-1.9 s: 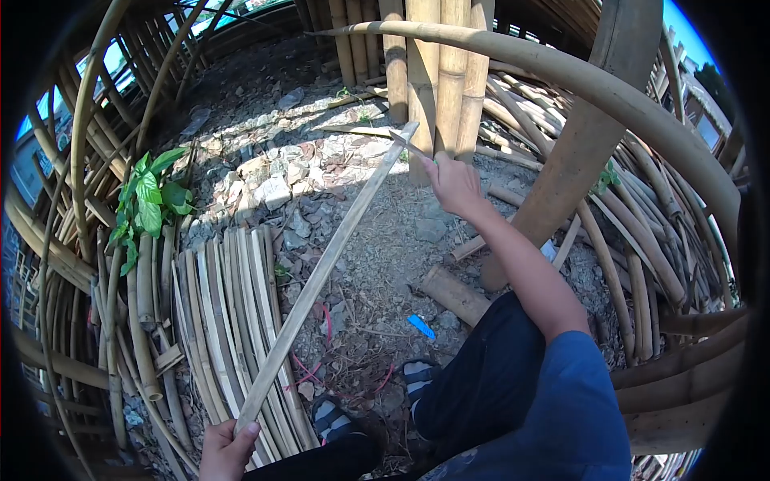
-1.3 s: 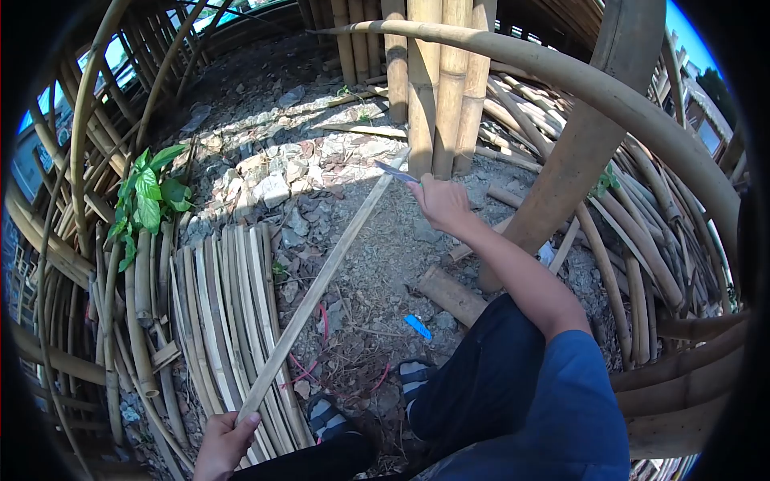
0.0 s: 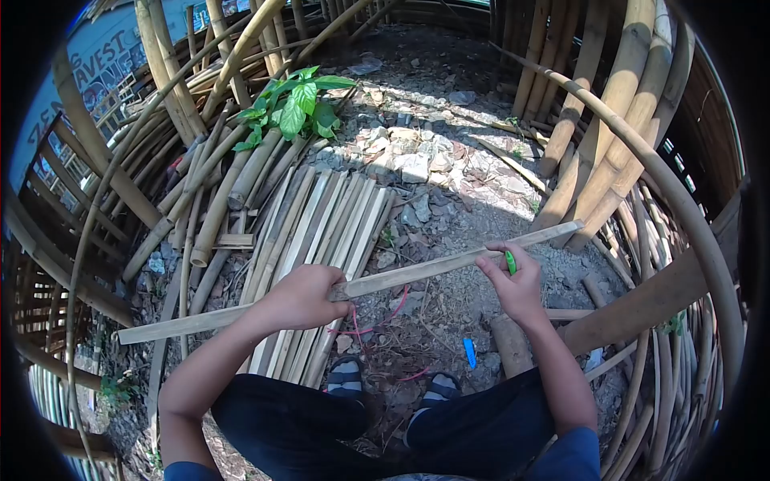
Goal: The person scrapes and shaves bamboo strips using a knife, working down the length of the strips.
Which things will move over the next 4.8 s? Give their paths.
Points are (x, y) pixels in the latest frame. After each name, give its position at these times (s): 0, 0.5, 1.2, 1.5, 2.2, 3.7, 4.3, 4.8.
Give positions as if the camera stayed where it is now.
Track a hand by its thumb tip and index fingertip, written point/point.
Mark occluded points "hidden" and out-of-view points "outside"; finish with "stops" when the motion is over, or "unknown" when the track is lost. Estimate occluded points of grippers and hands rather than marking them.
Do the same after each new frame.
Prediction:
long flat bamboo strip: (349, 290) (365, 308) (381, 285) (404, 283) (410, 278) (405, 288) (398, 292) (394, 284)
green-handled knife: (509, 259) (423, 292) (471, 261) (433, 297) (473, 271) (449, 293) (438, 301) (452, 291)
left hand: (351, 306)/(335, 291) (366, 326)/(361, 310) (361, 312)/(345, 314) (367, 306)/(351, 320) (363, 302)/(343, 324) (359, 314)/(338, 337) (357, 315)/(335, 338) (343, 312)/(324, 335)
right hand: (485, 258)/(490, 262) (418, 309)/(427, 284) (460, 271)/(471, 271) (430, 304)/(442, 312) (466, 279)/(478, 291) (446, 297)/(460, 305) (433, 304)/(453, 311) (448, 296)/(458, 309)

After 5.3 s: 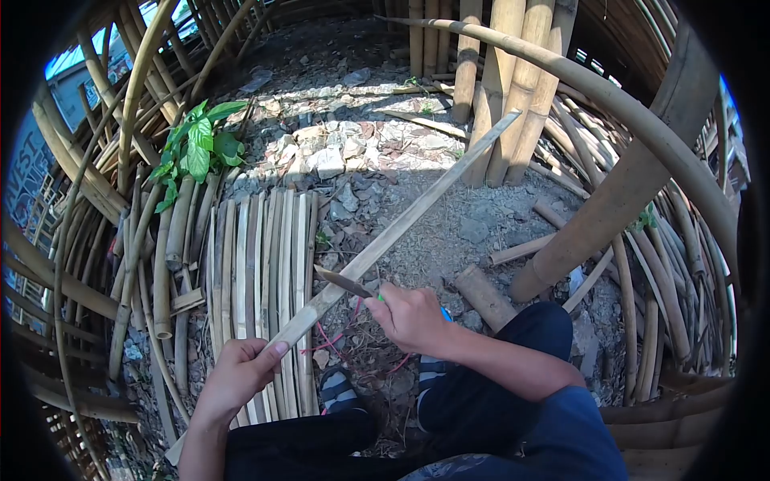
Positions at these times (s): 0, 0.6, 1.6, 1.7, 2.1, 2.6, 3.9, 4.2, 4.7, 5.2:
long flat bamboo strip: (322, 302) (314, 300) (316, 307) (315, 312) (321, 304) (324, 311) (318, 309) (318, 316) stops
green-handled knife: (371, 296) (414, 230) (438, 214) (488, 157) (437, 227) (452, 214) (464, 193) (500, 168) (498, 168) (479, 198)
left hand: (282, 342)/(276, 371) (274, 346)/(268, 376) (270, 351)/(266, 383) (271, 355)/(266, 386) (276, 345)/(273, 377) (280, 351)/(277, 384) (277, 351)/(271, 381) (273, 360)/(268, 391) (275, 361)/(277, 378) (278, 362)/(274, 382)
right hand: (374, 293)/(392, 297) (410, 239)/(427, 251) (437, 213)/(452, 225) (491, 163)/(496, 184) (435, 234)/(449, 243) (452, 220)/(466, 233) (471, 198)/(479, 216) (497, 174)/(502, 193) (501, 173)/(507, 190) (487, 201)/(492, 214)

